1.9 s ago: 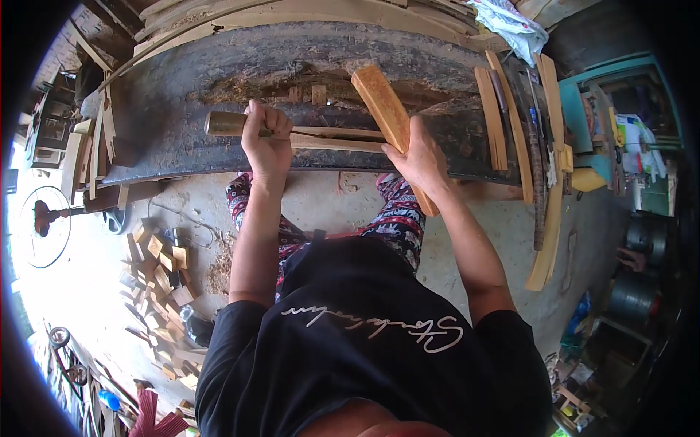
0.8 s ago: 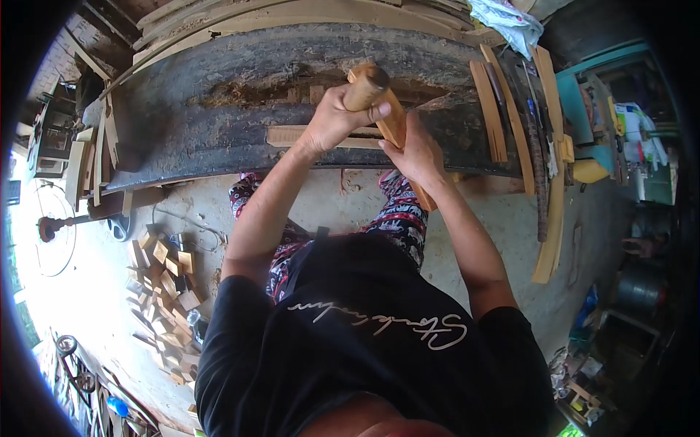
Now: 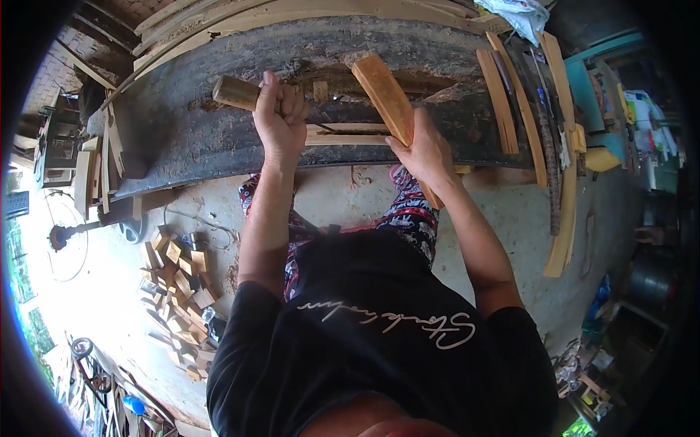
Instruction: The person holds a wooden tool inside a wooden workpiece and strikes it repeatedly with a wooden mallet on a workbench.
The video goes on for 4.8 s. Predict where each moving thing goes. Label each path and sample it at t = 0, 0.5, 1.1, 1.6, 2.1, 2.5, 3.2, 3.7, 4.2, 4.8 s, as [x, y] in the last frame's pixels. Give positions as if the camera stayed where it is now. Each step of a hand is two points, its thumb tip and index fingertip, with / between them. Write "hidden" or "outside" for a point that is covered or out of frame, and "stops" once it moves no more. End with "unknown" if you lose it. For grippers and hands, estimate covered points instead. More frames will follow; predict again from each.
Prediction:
chisel with wooden handle: [271, 102] [289, 86] [280, 93] [272, 110] [274, 117] [275, 122] [271, 128] [265, 129] [307, 110] [288, 115]
wooden block mallet: [396, 116] [394, 113] [395, 112] [394, 115] [295, 93] [310, 91] [331, 101] [399, 98] stops
left hand: [262, 74]/[277, 98] [264, 84]/[302, 86] [275, 83]/[289, 83] [300, 96]/[291, 106] [312, 107]/[300, 111] [311, 110]/[293, 118] [294, 112]/[293, 113] [283, 113]/[277, 126] [342, 101]/[329, 104] [315, 101]/[302, 110]
right hand: [391, 139]/[415, 119] [392, 139]/[415, 120] [392, 137]/[416, 120] [393, 137]/[414, 115] [320, 133]/[300, 62] [334, 128]/[316, 64] [348, 140]/[354, 93] [394, 117]/[417, 103] stops

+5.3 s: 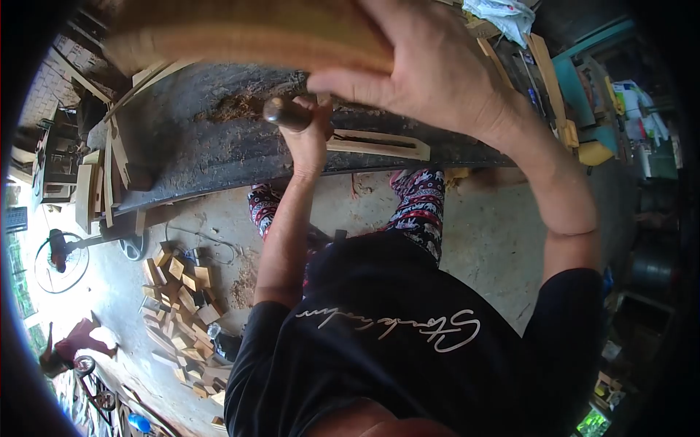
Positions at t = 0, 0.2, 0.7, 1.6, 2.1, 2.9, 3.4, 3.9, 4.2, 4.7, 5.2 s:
chisel with wooden handle: [295, 117] [316, 115] [326, 116] [344, 110] [409, 138] [290, 117] [293, 118] [299, 118] [303, 122] [287, 123] [293, 122]
wooden block mallet: [317, 33] [353, 63] [334, 75] [415, 92] [411, 111] [407, 117] [404, 72] [319, 69] [332, 69] [384, 88] [339, 63]
slotted wooden workpiece: [361, 142] [361, 142] [361, 142] [368, 143] [351, 140] [355, 141] [339, 147] stops
left hand: [326, 102]/[314, 112] [340, 102]/[334, 97] [355, 106]/[350, 101] [368, 105]/[360, 97] [424, 142]/[421, 128] [301, 94]/[300, 109] [317, 95]/[308, 110] [325, 102]/[320, 107] [329, 109]/[326, 115] [311, 104]/[301, 120] [325, 105]/[312, 115]
right hand: [317, 85]/[330, 2] [376, 105]/[374, 47] [352, 112]/[358, 47] [406, 118]/[425, 96] [413, 137]/[430, 127] [399, 140]/[425, 125] [394, 98]/[422, 69] [329, 120]/[338, 48] [345, 121]/[360, 57] [381, 119]/[402, 82] [339, 99]/[357, 51]

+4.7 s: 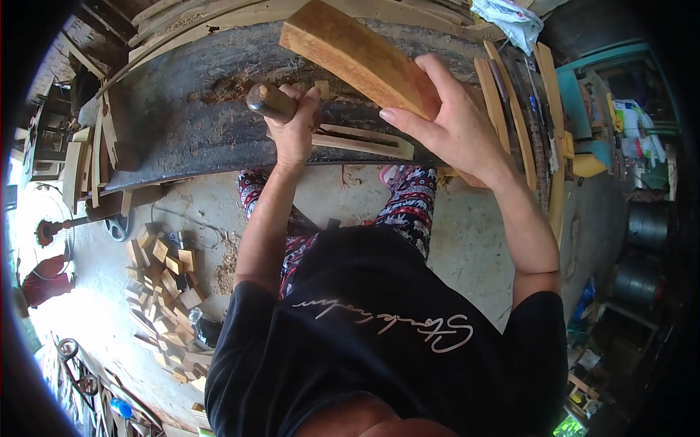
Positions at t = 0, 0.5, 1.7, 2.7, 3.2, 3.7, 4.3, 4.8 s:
chisel with wooden handle: [284, 109] [291, 108] [287, 118] [286, 127] stops
wooden block mallet: [392, 82] [352, 50] [295, 51] [308, 93] [345, 121] [304, 82] [342, 98] [418, 112]
left hand: [311, 91]/[299, 107] [326, 93]/[311, 102] [316, 109]/[307, 101] [320, 111]/[313, 100] [320, 110]/[309, 98] [324, 107]/[312, 96] [316, 103]/[313, 103] [302, 99]/[295, 112]
right hand: [385, 114]/[411, 78] [349, 89]/[373, 40] [309, 118]/[334, 58] [329, 164]/[342, 82] [359, 159]/[362, 106] [327, 158]/[333, 74] [358, 165]/[356, 93] [411, 134]/[433, 111]

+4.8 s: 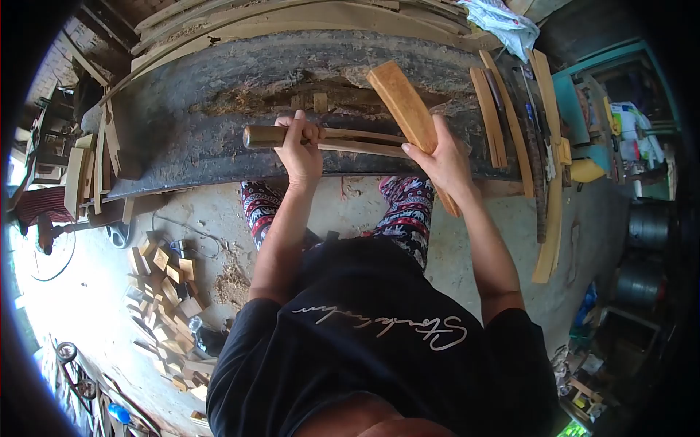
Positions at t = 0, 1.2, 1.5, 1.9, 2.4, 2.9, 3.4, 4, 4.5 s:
chisel with wooden handle: [284, 137] [314, 115] [320, 118] [324, 118] [316, 116] [318, 124] [321, 113] [316, 124] [314, 131]
wooden block mallet: [413, 125] [418, 137] [418, 137] [418, 138] [417, 137] [389, 116] [376, 69] [374, 115] [408, 111]
left hand: [300, 112]/[293, 125] [342, 100]/[330, 111] [349, 105]/[337, 115] [360, 111]/[342, 120] [350, 109]/[333, 117] [351, 110]/[340, 100] [346, 106]/[342, 98] [345, 113]/[334, 102] [345, 116]/[330, 126]
right hand: [406, 146]/[428, 123] [406, 154]/[433, 139] [406, 155]/[432, 141] [406, 155]/[432, 141] [406, 156]/[431, 140] [391, 143]/[406, 85] [374, 124]/[393, 52] [383, 168]/[394, 110] [394, 134]/[419, 114]

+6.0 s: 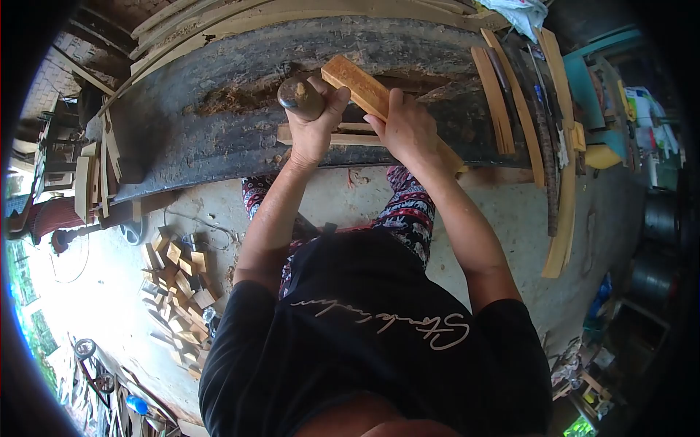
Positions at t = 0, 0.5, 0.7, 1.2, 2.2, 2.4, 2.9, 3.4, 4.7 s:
chisel with wooden handle: [305, 103] [289, 105] [291, 104] [296, 99] [293, 98] [295, 98] [295, 103] [299, 93] [265, 118]
wooden block mallet: [385, 106] [386, 106] [385, 107] [385, 105] [384, 105] [385, 105] [386, 106] [379, 68] [414, 108]
left hand: [336, 89]/[324, 100] [327, 92]/[309, 102] [329, 92]/[311, 101] [333, 89]/[318, 94] [327, 88]/[316, 89] [331, 90]/[319, 91] [333, 93]/[319, 100] [332, 84]/[324, 77] [286, 91]/[276, 109]
right hand: [370, 118]/[395, 105] [370, 118]/[396, 103] [369, 119]/[396, 102] [370, 119]/[398, 100] [370, 118]/[397, 101] [371, 118]/[398, 101] [378, 119]/[398, 101] [373, 98]/[387, 48] [394, 126]/[412, 92]

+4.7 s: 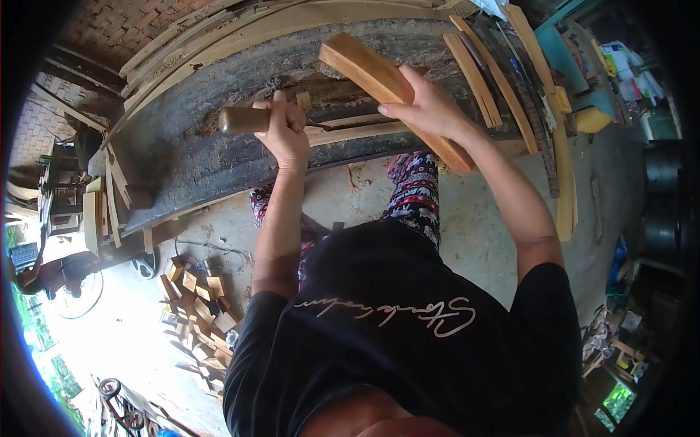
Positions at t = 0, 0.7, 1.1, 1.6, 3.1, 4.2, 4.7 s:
chisel with wooden handle: [266, 120] [270, 117] [271, 116] [287, 115] [275, 113] [282, 107] [284, 117]
wooden block mallet: [397, 93] [403, 109] [397, 101] [335, 88] [326, 57] [300, 24] [335, 89]
left hand: [281, 93]/[275, 112] [284, 90]/[277, 106] [286, 90]/[279, 105] [307, 93]/[289, 90] [292, 95]/[288, 98] [302, 92]/[295, 93] [306, 96]/[295, 93]
right hand: [382, 111]/[393, 80] [390, 128]/[404, 97] [385, 121]/[396, 91] [333, 109]/[321, 57] [327, 91]/[321, 33] [296, 77]/[293, 13] [327, 113]/[323, 62]

